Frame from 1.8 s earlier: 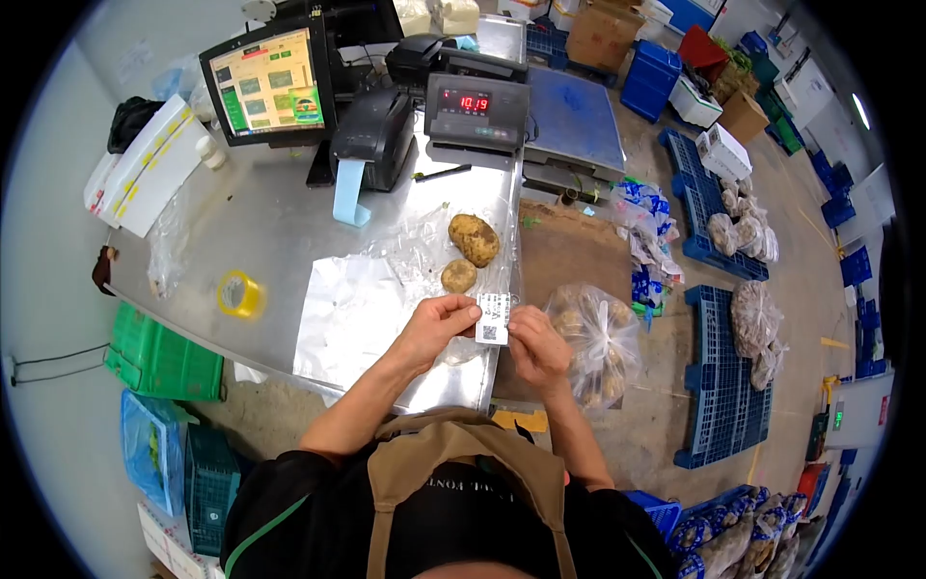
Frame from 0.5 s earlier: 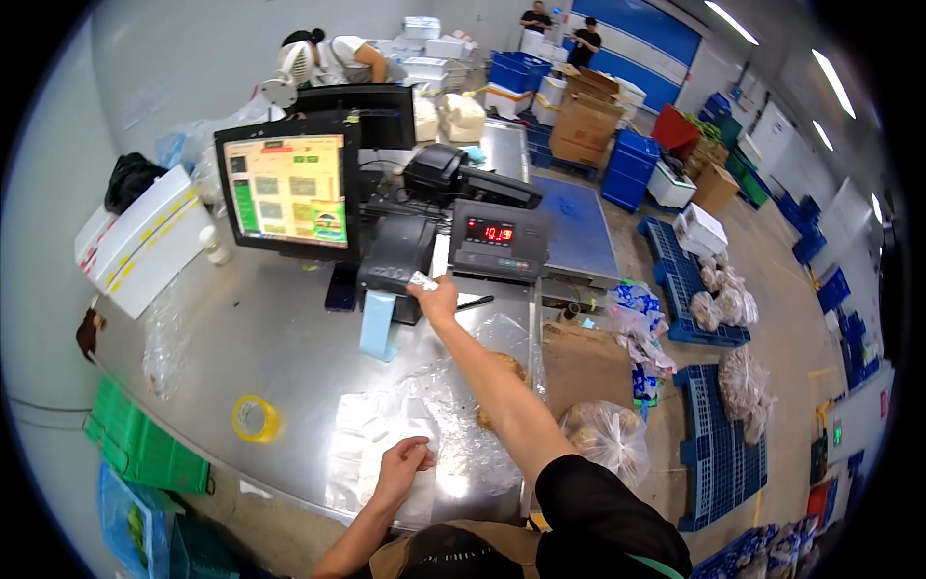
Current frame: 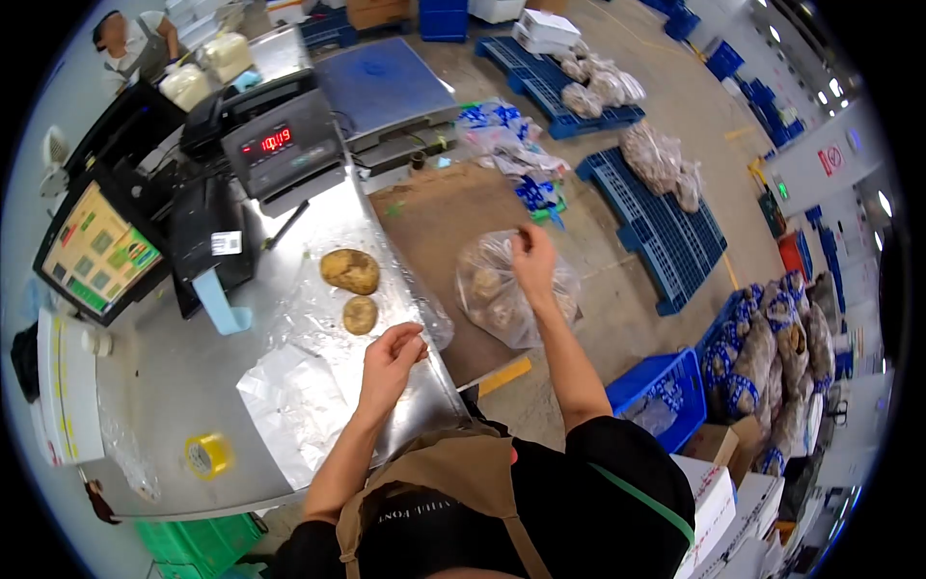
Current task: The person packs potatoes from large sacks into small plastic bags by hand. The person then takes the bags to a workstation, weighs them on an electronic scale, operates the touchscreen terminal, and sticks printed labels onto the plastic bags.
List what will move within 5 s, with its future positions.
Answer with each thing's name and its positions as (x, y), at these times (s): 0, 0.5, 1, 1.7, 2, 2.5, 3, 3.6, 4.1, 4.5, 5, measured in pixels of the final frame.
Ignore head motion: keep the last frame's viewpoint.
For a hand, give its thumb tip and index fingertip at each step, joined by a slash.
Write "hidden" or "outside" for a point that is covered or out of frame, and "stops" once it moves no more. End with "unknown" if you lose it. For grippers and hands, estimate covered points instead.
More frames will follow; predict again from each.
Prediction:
left hand: (418, 338)/(423, 330) (526, 281)/(525, 275) (524, 275)/(532, 270) (526, 266)/(526, 264) (525, 269)/(525, 267) (518, 272)/(522, 269) (520, 270)/(523, 267) (523, 269)/(525, 264) (524, 270)/(524, 265) (522, 271)/(520, 269) (518, 268)/(518, 261)
right hand: (511, 240)/(515, 230) (537, 280)/(532, 269) (538, 278)/(541, 274) (543, 272)/(543, 263) (533, 279)/(536, 270) (532, 276)/(534, 272) (538, 268)/(535, 262) (535, 270)/(532, 267) (538, 276)/(539, 271) (536, 280)/(536, 274) (538, 289)/(537, 283)

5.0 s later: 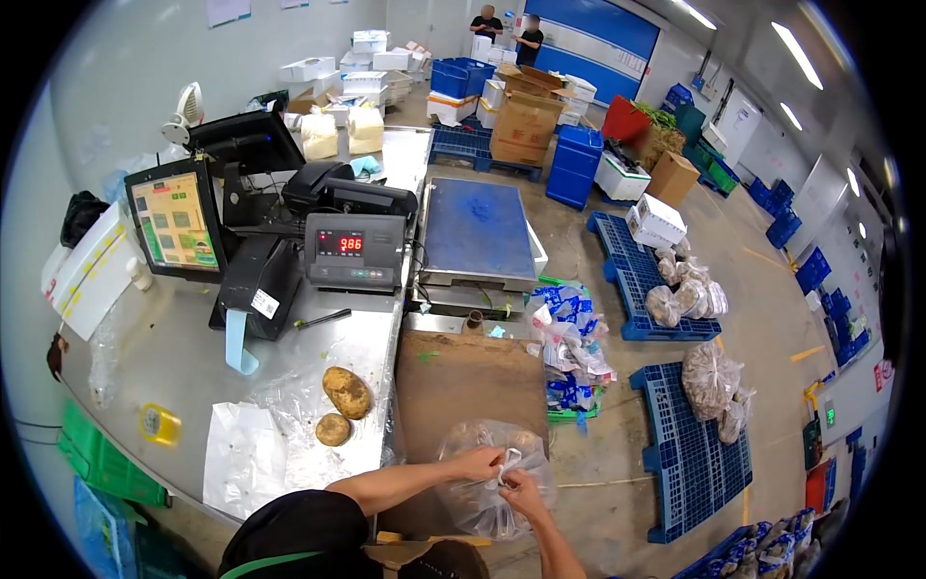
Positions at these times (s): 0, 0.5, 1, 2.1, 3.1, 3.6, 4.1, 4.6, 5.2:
clear plastic bag of potatoes: (492, 478) (488, 478) (477, 489) (476, 493) (507, 492) (502, 489) (505, 479) (492, 475) (491, 475)
left hand: (496, 465)/(501, 459) (509, 473)/(499, 471) (431, 491)/(448, 465) (449, 463)/(467, 468) (563, 488)/(558, 487) (495, 444)/(492, 447) (502, 427)/(503, 430) (517, 466)/(526, 459) (507, 439)/(503, 437)
right hand: (504, 491)/(507, 485) (529, 488)/(525, 479) (332, 434)/(313, 416) (494, 520)/(526, 512) (560, 479)/(552, 452) (537, 502)/(533, 512) (501, 526)/(509, 531) (543, 467)/(526, 458) (502, 499)/(513, 502)

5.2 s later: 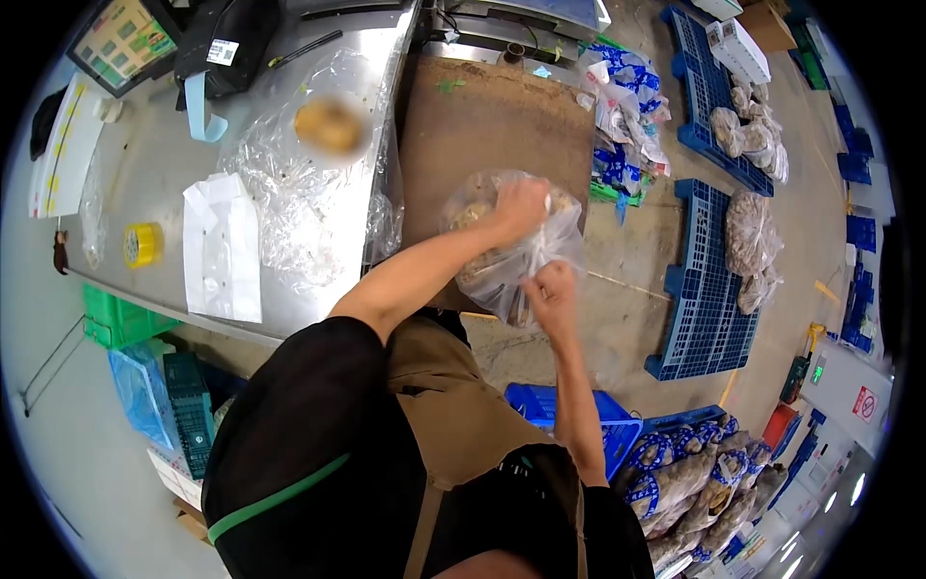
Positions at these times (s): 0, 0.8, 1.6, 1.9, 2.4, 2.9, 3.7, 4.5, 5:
clear plastic bag of potatoes: (512, 246) (509, 249) (507, 255) (495, 263) (517, 224) (499, 236) (488, 255) (537, 215) (551, 209)
left hand: (540, 202)/(535, 198) (405, 201)/(406, 192) (370, 224)/(375, 221) (370, 216)/(374, 216) (363, 216)/(369, 214) (364, 233)/(366, 225) (434, 234)/(433, 212) (446, 216)/(445, 220) (468, 250)/(466, 248)
right hand: (521, 285)/(534, 291) (549, 284)/(561, 264) (479, 284)/(486, 278) (479, 287)/(485, 278) (553, 189)/(563, 189) (530, 212)/(540, 207) (427, 294)/(435, 277) (592, 192)/(596, 184) (600, 189)/(601, 179)

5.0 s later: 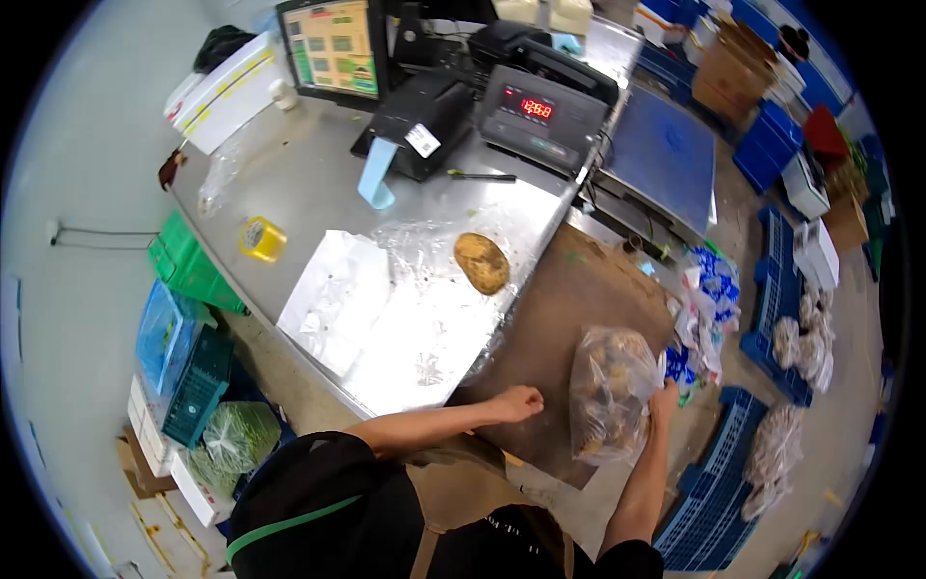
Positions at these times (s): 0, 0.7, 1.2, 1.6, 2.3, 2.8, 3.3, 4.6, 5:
white printed label: (422, 140) (422, 140) (433, 145) (571, 354) (620, 465) (568, 454) (551, 450) (551, 450) (558, 467)
clear plastic bag of potatoes: (613, 394) (561, 387) (545, 374) (563, 389) (583, 410) (575, 405) (570, 404) (565, 398) (578, 427)
left hand: (541, 407)/(538, 403) (412, 177)/(414, 176) (436, 163)/(443, 164) (559, 361)/(563, 362) (570, 444)/(584, 440) (544, 437)/(557, 439) (544, 430)/(551, 436) (570, 399)/(582, 392) (593, 421)/(591, 423)
right hand: (658, 389)/(662, 381) (576, 405)/(595, 395) (561, 377)/(577, 364) (576, 376)/(579, 372) (621, 474)/(617, 471) (570, 462)/(567, 463) (552, 467)/(556, 470) (522, 495)/(532, 477) outside

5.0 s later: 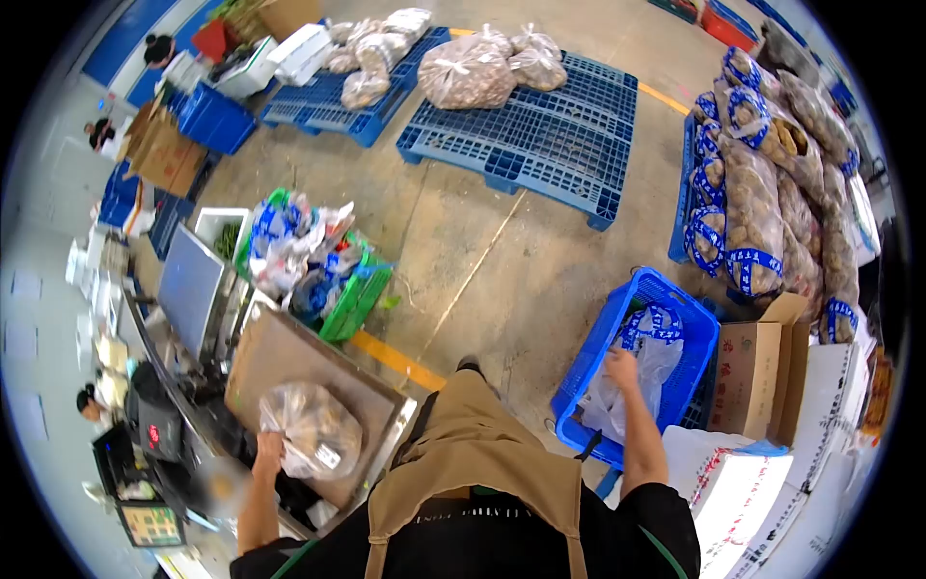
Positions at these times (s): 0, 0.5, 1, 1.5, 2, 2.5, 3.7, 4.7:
white printed label: (328, 456) (404, 279) (510, 83) (573, 52) (594, 42) hidden hidden hidden
clear plastic bag of potatoes: (310, 430) (385, 274) (487, 102) (567, 66) (585, 61) (585, 61) hidden hidden
left hand: (281, 434)/(282, 436) (342, 261)/(335, 261) (484, 66)/(483, 64) (567, 34)/(568, 39) (554, 58)/(552, 63) (507, 97)/(508, 100) (598, 366)/(599, 357) outside
right hand: (609, 358)/(610, 350) (635, 221)/(633, 221) (656, 234)/(661, 234) (661, 119)/(659, 123) (631, 110)/(628, 114) (611, 134)/(609, 140) (414, 413)/(413, 398) outside/(356, 571)

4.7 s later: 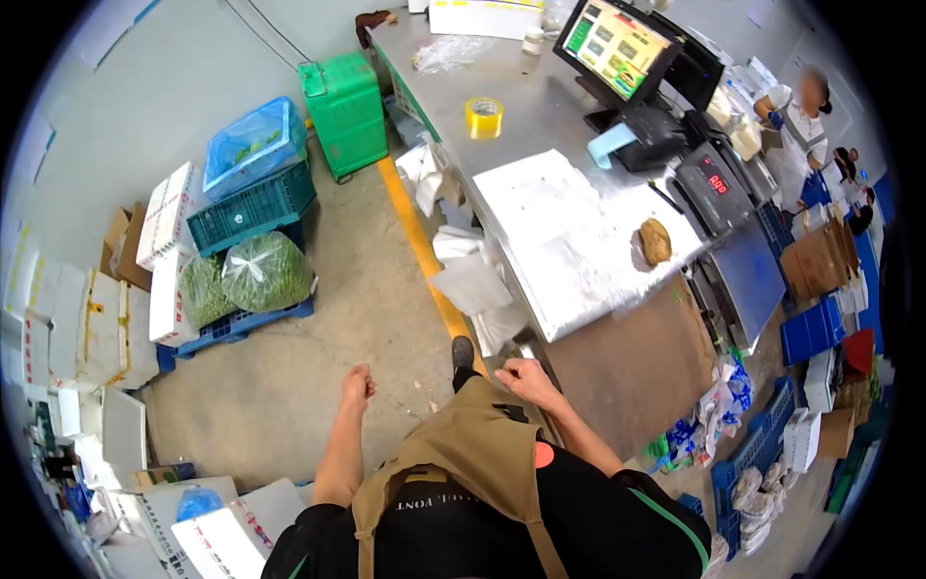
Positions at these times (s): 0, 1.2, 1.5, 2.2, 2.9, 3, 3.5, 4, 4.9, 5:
empty translucent plastic bag: hidden (420, 165) (418, 162) (404, 144) (393, 147) (392, 146) (376, 145) (345, 147) (403, 187) (408, 182)
left hand: (366, 368)/(369, 372) (432, 171)/(429, 167) (431, 169)/(434, 175) (419, 127)/(421, 127) (416, 137)/(419, 137) (414, 136)/(416, 137) (374, 124)/(370, 130) (343, 155)/(338, 158) (371, 180)/(372, 190) (385, 171)/(384, 182)
right hand: (498, 375)/(507, 378) (482, 142)/(486, 148) (485, 142)/(488, 141) (511, 138)/(515, 141) (525, 139)/(528, 141) (527, 134)/(529, 137) (528, 134)/(531, 136) (486, 97)/(486, 98) (393, 169)/(386, 181) (405, 158)/(399, 169)

